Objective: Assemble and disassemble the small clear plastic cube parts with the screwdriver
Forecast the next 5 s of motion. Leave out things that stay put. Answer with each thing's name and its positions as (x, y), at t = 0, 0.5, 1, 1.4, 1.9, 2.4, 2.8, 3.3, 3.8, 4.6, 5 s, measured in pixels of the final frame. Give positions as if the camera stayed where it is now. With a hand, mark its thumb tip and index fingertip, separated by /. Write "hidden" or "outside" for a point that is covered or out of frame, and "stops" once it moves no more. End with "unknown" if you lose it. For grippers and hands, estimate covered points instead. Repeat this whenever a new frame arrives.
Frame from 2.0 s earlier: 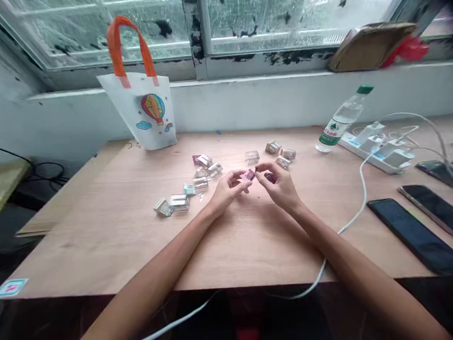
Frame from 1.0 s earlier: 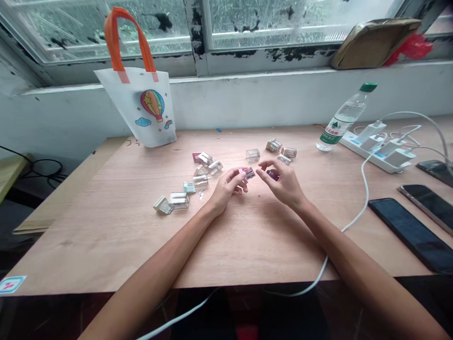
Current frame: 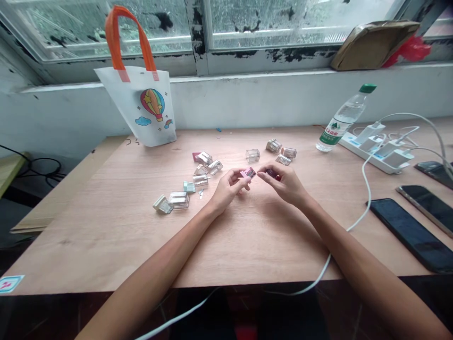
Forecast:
pink pencil sharpener body: (248, 174) (250, 175) (250, 176) (249, 178) (248, 183) (247, 184) (248, 184) (248, 184) (243, 181) (238, 179) (239, 180)
small red and purple screwdriver: (273, 174) (269, 177) (268, 175) (269, 176) (282, 167) (277, 168) (275, 169) (275, 170) (268, 166) (265, 165) (265, 164)
left hand: (252, 179)/(249, 171) (254, 181)/(252, 174) (256, 183)/(251, 175) (256, 183)/(254, 174) (247, 171)/(243, 190) (247, 171)/(244, 188) (248, 172)/(245, 188) (249, 172)/(246, 188) (248, 170)/(241, 184) (241, 166)/(236, 181) (242, 167)/(235, 183)
right hand: (258, 174)/(257, 176) (257, 176)/(253, 176) (255, 175)/(256, 174) (254, 178)/(254, 170) (290, 160)/(289, 157) (290, 158)/(290, 158) (288, 159)/(289, 157) (288, 160)/(288, 157) (284, 163)/(275, 149) (276, 162)/(274, 151) (274, 164)/(276, 149)

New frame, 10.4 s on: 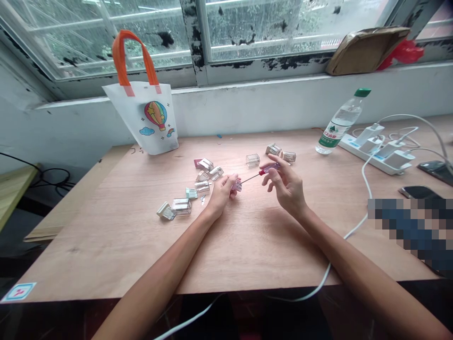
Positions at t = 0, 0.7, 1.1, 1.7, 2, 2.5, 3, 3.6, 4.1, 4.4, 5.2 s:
pink pencil sharpener body: (236, 185) (244, 191) (243, 189) (244, 191) (243, 191) (242, 185) (236, 182) (231, 177) stops
small red and purple screwdriver: (262, 172) (269, 178) (265, 176) (265, 171) (268, 173) (287, 168) (280, 175) (275, 180) (250, 180) (249, 178) (249, 184)
clear plastic sharpener cover: (252, 161) (252, 161) (252, 161) (252, 161) (252, 161) (252, 161) (252, 161) (249, 163) (242, 173) (239, 174) (237, 177)
left hand: (240, 173)/(242, 182) (246, 178)/(247, 189) (246, 178)/(246, 188) (247, 179)/(245, 190) (247, 179)/(245, 190) (240, 175)/(244, 181) (231, 170)/(241, 176) (239, 183)/(234, 170) (240, 182)/(234, 170) (241, 182)/(235, 171) (239, 180)/(233, 168)
right hand: (270, 171)/(268, 157) (272, 168)/(266, 170) (281, 164)/(271, 164) (279, 163)/(267, 157) (272, 167)/(278, 168) (277, 164)/(274, 164) (270, 171)/(272, 161) (250, 169)/(247, 158) (242, 180)/(237, 167) (241, 179)/(236, 167) (237, 184)/(231, 172)

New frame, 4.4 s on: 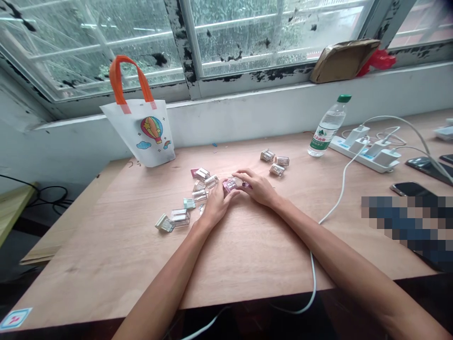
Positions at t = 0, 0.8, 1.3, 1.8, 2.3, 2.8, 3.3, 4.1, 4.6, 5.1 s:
pink pencil sharpener body: (229, 185) (229, 186) (229, 186) (247, 174) (264, 168) stops
small red and purple screwdriver: (246, 185) (246, 191) (246, 191) (251, 185) (255, 180) (249, 187) (242, 194) (246, 188) stops
clear plastic sharpener cover: (236, 182) (234, 186) (233, 187) (250, 175) (270, 170) stops
peach pencil sharpener body: (199, 187) (199, 187) (199, 187) (199, 187) (208, 187) (216, 186) (226, 186) (230, 183) (230, 187) (230, 188)
left hand: (238, 190)/(232, 179) (236, 188)/(230, 176) (231, 186)/(230, 176) (245, 198)/(239, 182) (207, 180)/(204, 174) (198, 182)/(198, 187) (229, 185)/(227, 185) (233, 187)/(225, 185) (231, 184)/(227, 186) (233, 185)/(228, 190)
right hand: (238, 187)/(233, 175) (234, 192)/(228, 180) (232, 195)/(226, 181) (248, 180)/(245, 170) (245, 178)/(247, 170) (243, 183)/(241, 183) (233, 193)/(231, 192) (238, 183)/(233, 182) (231, 193)/(235, 188) (233, 193)/(235, 191)

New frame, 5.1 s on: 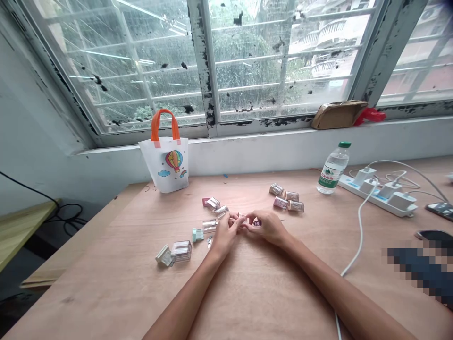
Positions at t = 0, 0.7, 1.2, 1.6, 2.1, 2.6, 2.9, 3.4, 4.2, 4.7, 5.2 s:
small red and purple screwdriver: (258, 223) (263, 224) (262, 237) (257, 233) (257, 230) (256, 230) (259, 228) (259, 228) (264, 223) stops
peach pencil sharpener body: (242, 220) (242, 223) (256, 215) stops
small clear blade holder: hidden (246, 227) (248, 243) (245, 236) (242, 231) (241, 232) (243, 233) (243, 233) (243, 233) (250, 233) (241, 218)
left hand: (246, 217)/(240, 222) (245, 219)/(244, 225) (239, 216)/(239, 222) (210, 205)/(213, 211) (215, 223)/(219, 226) (223, 220)/(224, 223) (243, 229)/(243, 226) (244, 226)/(244, 226) (245, 224)/(245, 224) (247, 229)/(248, 226) (242, 220)/(241, 214)
right hand: (245, 226)/(247, 223) (249, 230)/(249, 229) (254, 249)/(258, 246) (248, 239)/(246, 233) (245, 234)/(246, 230) (242, 236)/(244, 228) (246, 230)/(245, 222) (250, 226)/(243, 226) (253, 221)/(252, 223) (256, 228)/(254, 230) (253, 233)/(253, 234)

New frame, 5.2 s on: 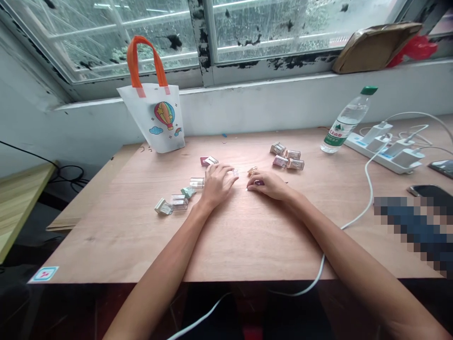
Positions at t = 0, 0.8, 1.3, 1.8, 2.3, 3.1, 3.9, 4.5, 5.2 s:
small red and purple screwdriver: (259, 182) (271, 175) (263, 181) (260, 184) (259, 181) (260, 182) (263, 175) (262, 175) (259, 178)
left hand: (237, 178)/(236, 172) (236, 179)/(239, 174) (239, 182)/(243, 178) (240, 182)/(243, 179) (240, 181)/(244, 177) (239, 179)/(241, 175) (246, 179)/(242, 170) (244, 177)/(241, 174) (248, 179)/(249, 176)
right hand: (248, 189)/(247, 190) (259, 181)/(260, 180) (251, 189)/(253, 189) (253, 188)/(254, 190) (248, 186)/(245, 184) (249, 189)/(251, 187) (248, 177)/(247, 175) (248, 177)/(245, 164) (246, 182)/(245, 166)

